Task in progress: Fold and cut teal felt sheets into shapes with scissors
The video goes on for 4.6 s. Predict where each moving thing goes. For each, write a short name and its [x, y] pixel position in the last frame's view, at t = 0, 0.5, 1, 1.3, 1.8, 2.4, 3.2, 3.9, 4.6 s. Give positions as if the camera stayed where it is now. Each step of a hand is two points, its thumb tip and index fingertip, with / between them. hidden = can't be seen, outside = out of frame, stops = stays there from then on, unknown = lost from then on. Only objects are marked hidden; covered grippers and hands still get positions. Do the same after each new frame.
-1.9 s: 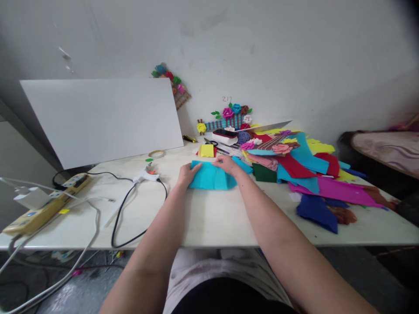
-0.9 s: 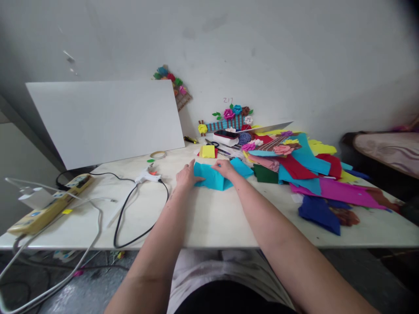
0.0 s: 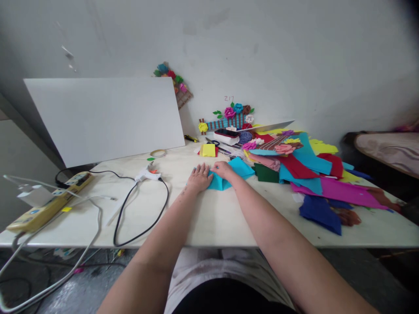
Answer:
left hand: [212, 175]/[208, 167] [194, 165]/[189, 161] [199, 162]/[195, 165] [200, 164]/[193, 169] [203, 164]/[201, 165] [203, 164]/[202, 166] [206, 170]/[205, 166] stops

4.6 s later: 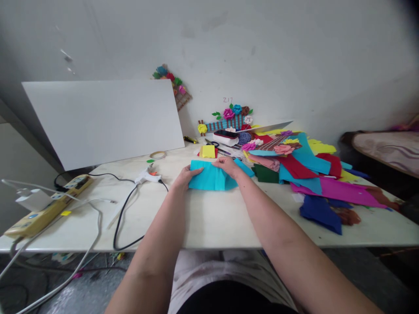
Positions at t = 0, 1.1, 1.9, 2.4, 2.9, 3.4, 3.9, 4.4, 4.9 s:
left hand: [205, 169]/[203, 166] [204, 168]/[203, 166] [205, 170]/[203, 168] [205, 169]/[203, 166] [204, 170]/[201, 165] [196, 159]/[192, 169] [194, 160]/[191, 169] [194, 161]/[193, 169] [193, 159]/[189, 170]

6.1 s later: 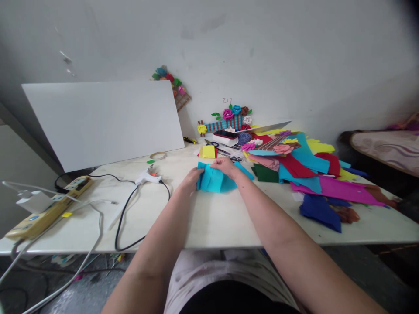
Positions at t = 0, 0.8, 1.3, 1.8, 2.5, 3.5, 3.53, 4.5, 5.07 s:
teal felt sheet: [217, 179] [217, 177] [217, 174] [217, 174] [211, 166] [205, 170] [205, 170] [209, 168] [208, 168]
left hand: [208, 167]/[207, 169] [212, 168]/[209, 169] [205, 165]/[201, 167] [203, 165]/[199, 168] [195, 161]/[192, 164] stops
right hand: [209, 166]/[214, 168] [212, 156]/[210, 163] [231, 161]/[233, 160] [232, 170]/[235, 166] [229, 153]/[228, 156] [214, 173]/[218, 161] [216, 173]/[218, 163] unknown

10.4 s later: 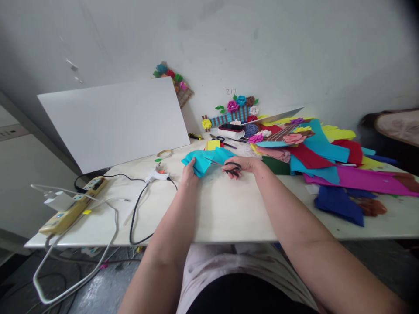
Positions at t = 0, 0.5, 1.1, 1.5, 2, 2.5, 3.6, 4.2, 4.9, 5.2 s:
right hand: [220, 169]/[224, 173] [215, 170]/[221, 174] [213, 169]/[217, 173] [213, 168]/[216, 173] [214, 170]/[217, 173] [214, 171]/[226, 171] [212, 169]/[216, 173] [213, 171]/[222, 173] [212, 169]/[216, 173] [213, 170]/[218, 172]

